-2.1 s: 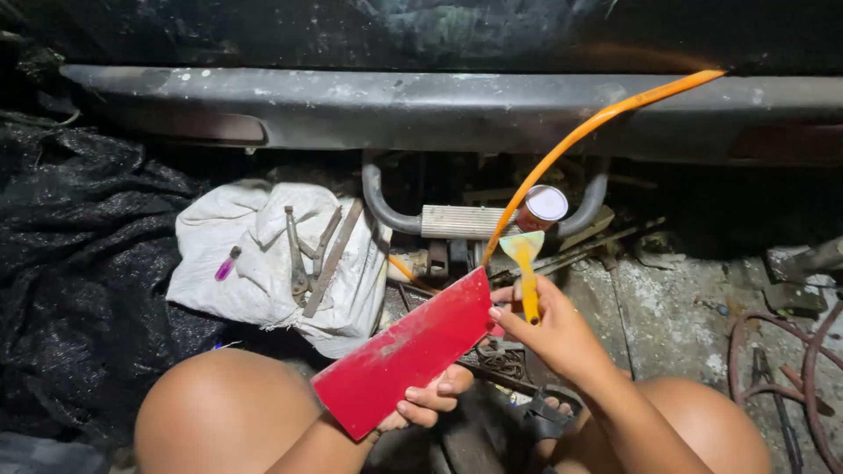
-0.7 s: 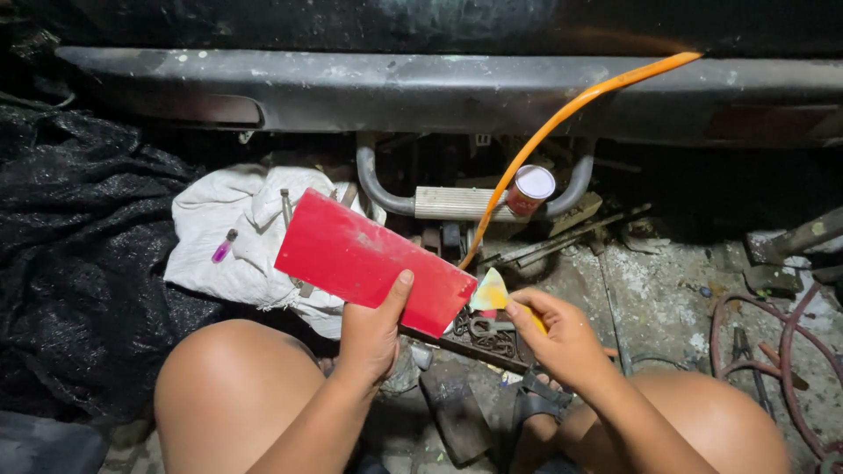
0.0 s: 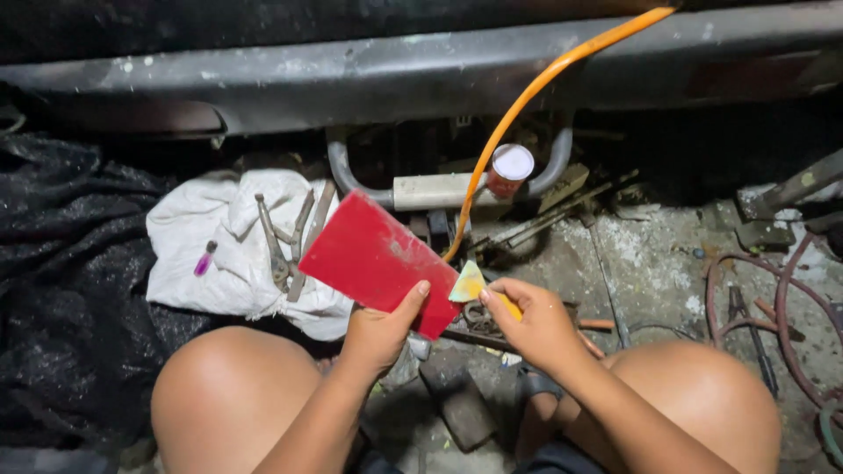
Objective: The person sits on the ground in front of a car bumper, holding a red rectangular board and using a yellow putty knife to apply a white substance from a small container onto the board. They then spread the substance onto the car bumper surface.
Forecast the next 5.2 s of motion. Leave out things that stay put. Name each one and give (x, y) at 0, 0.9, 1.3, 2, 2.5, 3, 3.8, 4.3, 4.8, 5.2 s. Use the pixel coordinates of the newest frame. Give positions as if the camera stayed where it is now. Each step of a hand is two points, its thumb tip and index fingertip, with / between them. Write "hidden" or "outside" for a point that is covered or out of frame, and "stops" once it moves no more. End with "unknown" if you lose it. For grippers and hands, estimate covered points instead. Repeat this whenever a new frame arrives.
red rectangular board: (382, 263) (423, 288) (451, 307) (425, 281) (440, 305) (454, 342) (411, 333) (420, 338) (434, 335) (445, 333)
yellow putty knife: (481, 290) (476, 282) (537, 234) (498, 290) (497, 294) (521, 233) (482, 230) (481, 228) (487, 257) (497, 271)
left hand: (436, 283)/(415, 286) (458, 319)/(438, 312) (470, 330)/(468, 312) (461, 307)/(445, 295) (468, 341)/(463, 317) (461, 373)/(462, 342) (406, 320)/(433, 314) (416, 327)/(445, 323) (444, 326)/(439, 299) (456, 326)/(448, 301)
right hand: (486, 294)/(479, 296) (479, 283)/(471, 291) (542, 238)/(536, 260) (504, 290)/(499, 303) (491, 298)/(492, 323) (527, 239)/(532, 271) (489, 242)/(483, 256) (487, 241)/(479, 254) (496, 270)/(491, 282) (504, 285)/(496, 295)

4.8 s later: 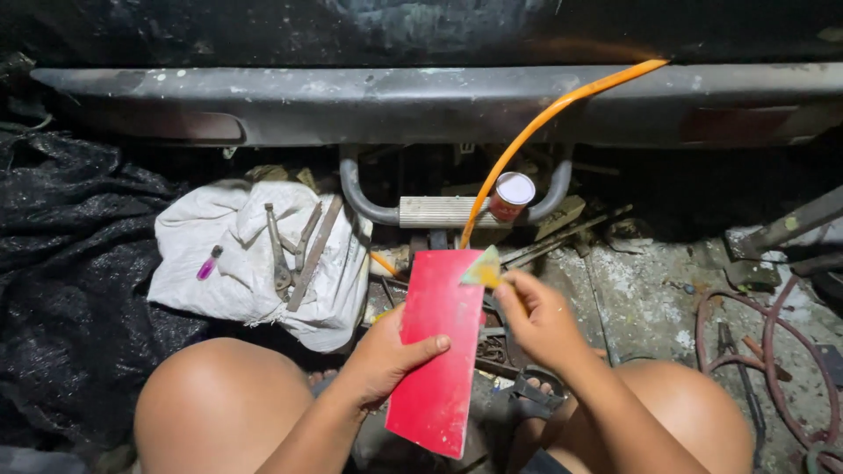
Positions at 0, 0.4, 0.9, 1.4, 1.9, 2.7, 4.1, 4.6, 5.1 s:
red rectangular board: (437, 349) (448, 347) (448, 341) (377, 266) (354, 274) (348, 290) (395, 299) (407, 305) (424, 326)
yellow putty knife: (491, 276) (500, 290) (500, 308) (502, 296) (478, 303) (459, 310) (461, 309) (457, 305) (456, 281)
left hand: (449, 340)/(443, 315) (460, 340)/(452, 316) (459, 336)/(448, 316) (396, 280)/(398, 284) (381, 287)/(378, 273) (382, 305)/(384, 307) (421, 316)/(421, 318) (431, 330)/(423, 348) (439, 349)/(433, 342)
right hand: (499, 290)/(494, 301) (507, 304)/(498, 313) (504, 319)/(499, 332) (509, 306)/(506, 325) (479, 309)/(501, 334) (459, 313)/(489, 336) (463, 311)/(475, 342) (459, 308)/(468, 340) (460, 287)/(466, 316)

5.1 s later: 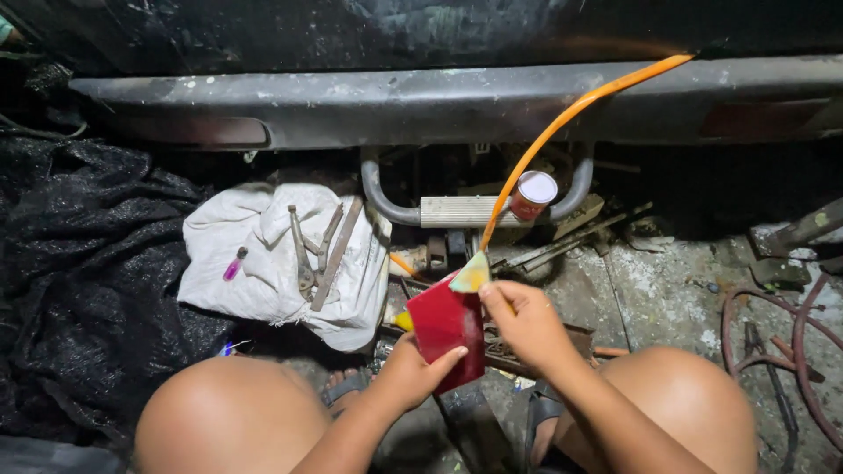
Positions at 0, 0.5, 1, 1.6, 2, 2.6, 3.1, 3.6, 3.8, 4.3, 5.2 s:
red rectangular board: (447, 327) (420, 315) (441, 316) (469, 313) (484, 316) (509, 308) (478, 301) (440, 312) (429, 322) (435, 359) (441, 326)
yellow putty knife: (479, 282) (489, 275) (493, 290) (519, 298) (534, 306) (570, 298) (540, 324) (503, 319) (492, 313) (507, 261) hidden
left hand: (463, 350)/(455, 343) (429, 315)/(429, 308) (453, 317)/(452, 307) (484, 316)/(480, 306) (514, 325)/(500, 310) (541, 325)/(523, 308) (507, 322)/(487, 311) (461, 337)/(445, 318) (451, 348)/(438, 335) (442, 383)/(424, 372) (450, 331)/(446, 311)
right hand: (483, 288)/(490, 317) (498, 287)/(510, 312) (502, 301)/(518, 324) (528, 308)/(544, 329) (544, 318)/(563, 338) (580, 311)/(577, 324) (540, 325)/(558, 358) (503, 320)/(526, 351) (493, 310)/(520, 347) (509, 264)/(525, 302) (523, 317)/(515, 289)

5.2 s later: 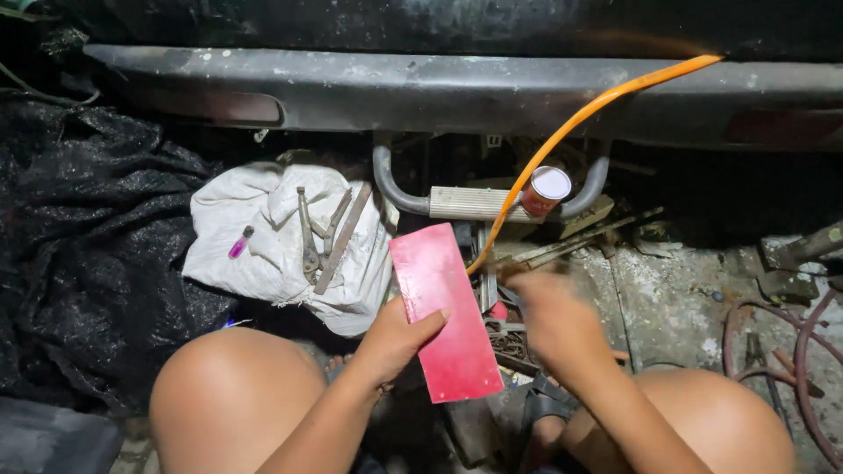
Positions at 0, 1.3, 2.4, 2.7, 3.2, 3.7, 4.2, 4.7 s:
red rectangular board: (444, 312) (458, 298) (479, 252) (414, 177) (448, 189) (443, 153) (430, 131) (418, 167)
yellow putty knife: hidden (527, 300) (635, 285) (667, 93) outside (542, 129) (513, 184) (529, 214)
left hand: (453, 317)/(449, 297) (459, 312)/(453, 297) (453, 255)/(465, 227) (419, 167)/(471, 175) (451, 170)/(477, 185) (441, 141)/(433, 150) (437, 143)/(428, 130) (398, 135)/(432, 150)
right hand: (527, 306)/(520, 278) (543, 322)/(552, 333) (696, 325)/(699, 330) (720, 151)/(677, 145) (696, 64)/(679, 61) (552, 155)/(557, 170) (533, 186)/(549, 209) (544, 212)/(576, 230)

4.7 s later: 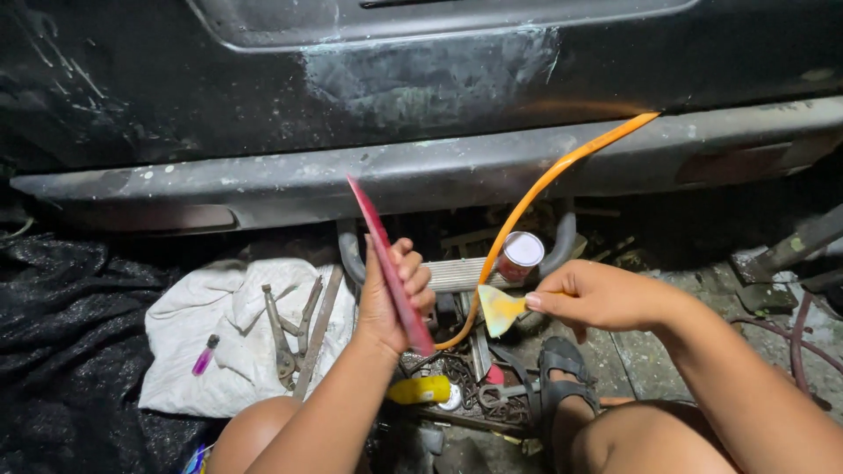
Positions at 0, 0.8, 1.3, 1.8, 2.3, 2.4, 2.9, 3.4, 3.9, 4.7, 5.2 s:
red rectangular board: (391, 266) (454, 330) (457, 354) (448, 358) (438, 359) (437, 359) (441, 359) (445, 354) (427, 300) (437, 278) (435, 283)
yellow putty knife: (514, 307) (525, 250) (523, 266) (509, 274) (497, 275) (495, 275) (487, 281) (471, 292) (461, 314) (460, 247) (468, 251)
left hand: (367, 237)/(404, 247) (480, 326)/(485, 351) (485, 343)/(489, 373) (481, 358)/(477, 379) (473, 362)/(473, 380) (472, 361)/(474, 382) (488, 383)/(470, 384) (487, 368)/(471, 375) (421, 272)/(439, 299) (414, 271)/(415, 256) (411, 273)/(418, 258)
right hand: (529, 303)/(565, 322) (534, 254)/(587, 270) (532, 271)/(583, 281) (520, 279)/(566, 282) (506, 279)/(559, 274) (506, 279)/(558, 275) (497, 283)/(546, 282) (487, 291)/(519, 297) (479, 306)/(496, 318) (485, 268)/(457, 236) (496, 274)/(465, 249)

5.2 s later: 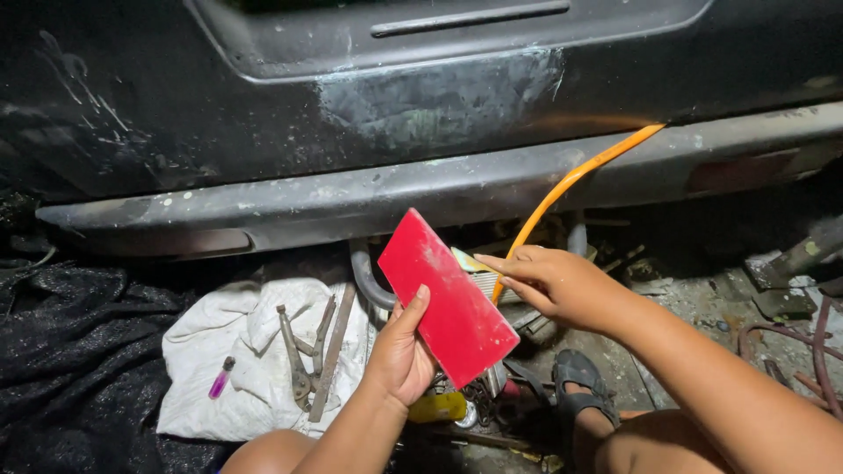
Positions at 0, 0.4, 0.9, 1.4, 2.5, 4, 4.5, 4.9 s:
red rectangular board: (447, 298) (418, 274) (464, 300) (473, 308) (472, 325) (475, 325) (429, 279) (420, 281)
yellow putty knife: (478, 265) (512, 254) (508, 297) (521, 314) (521, 328) (517, 304) (524, 254) (500, 281)
left hand: (422, 288)/(428, 272) (410, 283)/(398, 262) (454, 302)/(453, 284) (465, 317)/(473, 300) (475, 336)/(479, 315) (479, 340)/(485, 327) (423, 289)/(425, 274) (416, 284)/(409, 280)
right hand: (507, 286)/(475, 262) (529, 266)/(531, 294) (513, 293)/(541, 319) (521, 310)/(563, 317) (521, 324)/(558, 341) (518, 298)/(548, 327) (537, 238)/(548, 291) (515, 280)/(526, 303)

